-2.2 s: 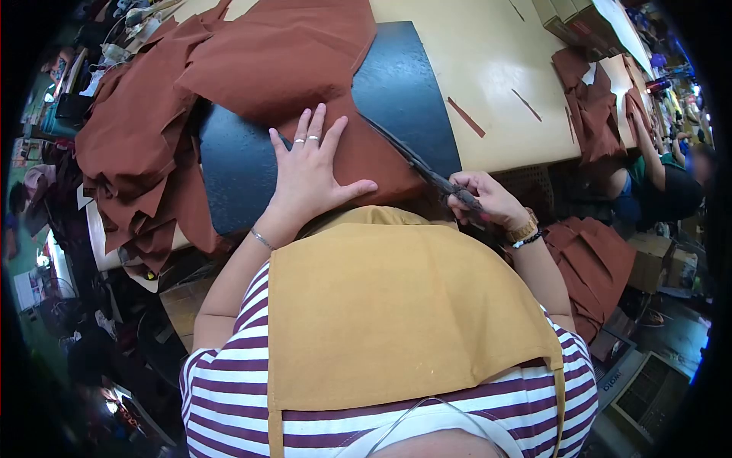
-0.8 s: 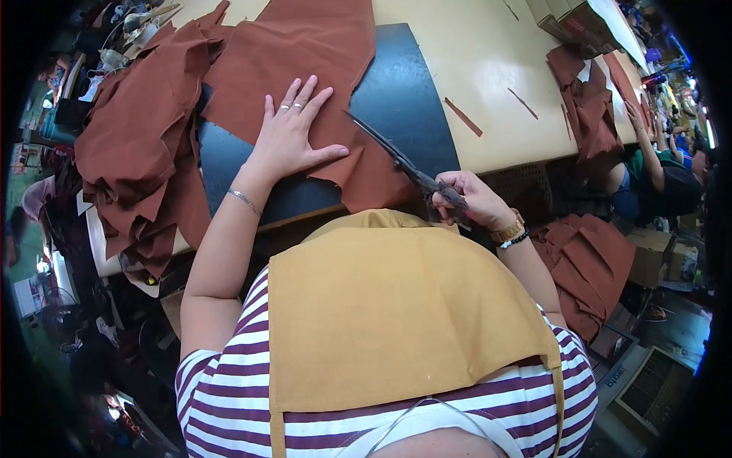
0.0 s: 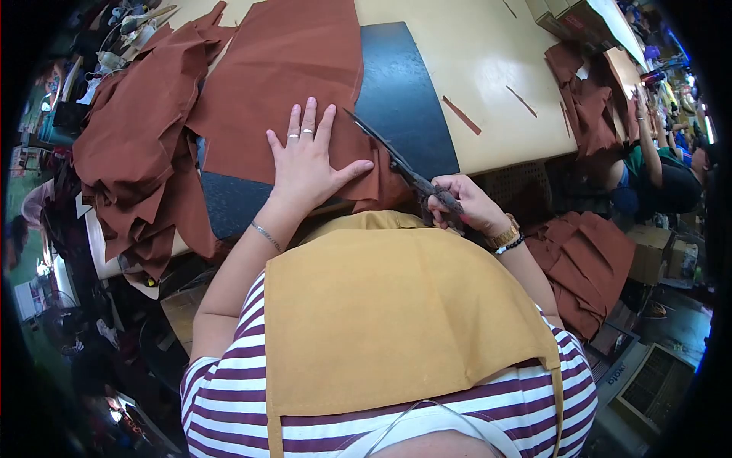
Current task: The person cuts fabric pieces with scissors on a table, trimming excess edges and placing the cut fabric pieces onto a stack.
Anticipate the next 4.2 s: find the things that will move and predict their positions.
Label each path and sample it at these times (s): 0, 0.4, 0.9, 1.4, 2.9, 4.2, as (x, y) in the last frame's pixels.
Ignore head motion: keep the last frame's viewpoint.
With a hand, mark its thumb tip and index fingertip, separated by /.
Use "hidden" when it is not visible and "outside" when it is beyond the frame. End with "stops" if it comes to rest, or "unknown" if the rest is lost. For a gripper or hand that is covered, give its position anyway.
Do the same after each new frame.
rust-brown fabric piece: (292, 97) (291, 97) (289, 110) (286, 123) (282, 120) (289, 112)
left hand: (361, 159)/(329, 107) (329, 135)/(324, 75) unknown
right hand: (427, 201)/(436, 207) (431, 200)/(437, 207) (426, 203)/(433, 208) (435, 204)/(441, 209) (441, 209)/(446, 213) (433, 205)/(433, 214)

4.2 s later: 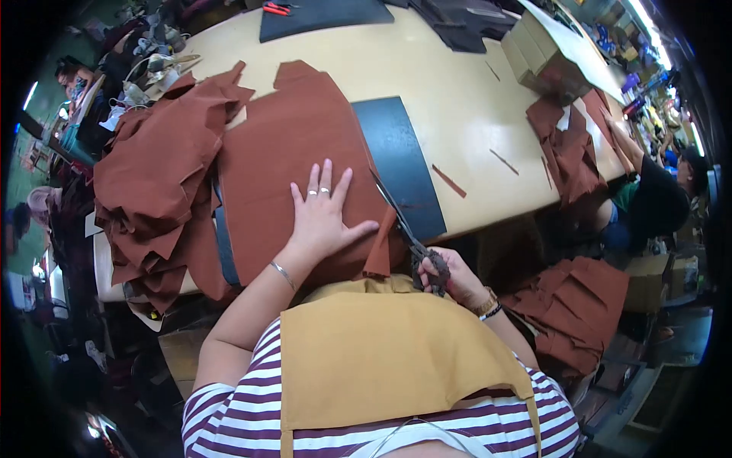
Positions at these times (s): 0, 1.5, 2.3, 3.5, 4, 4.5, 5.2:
rust-brown fabric piece: (300, 177) (311, 189) hidden hidden hidden hidden hidden
left hand: (371, 227)/(345, 171) (353, 182)/(336, 127) unknown

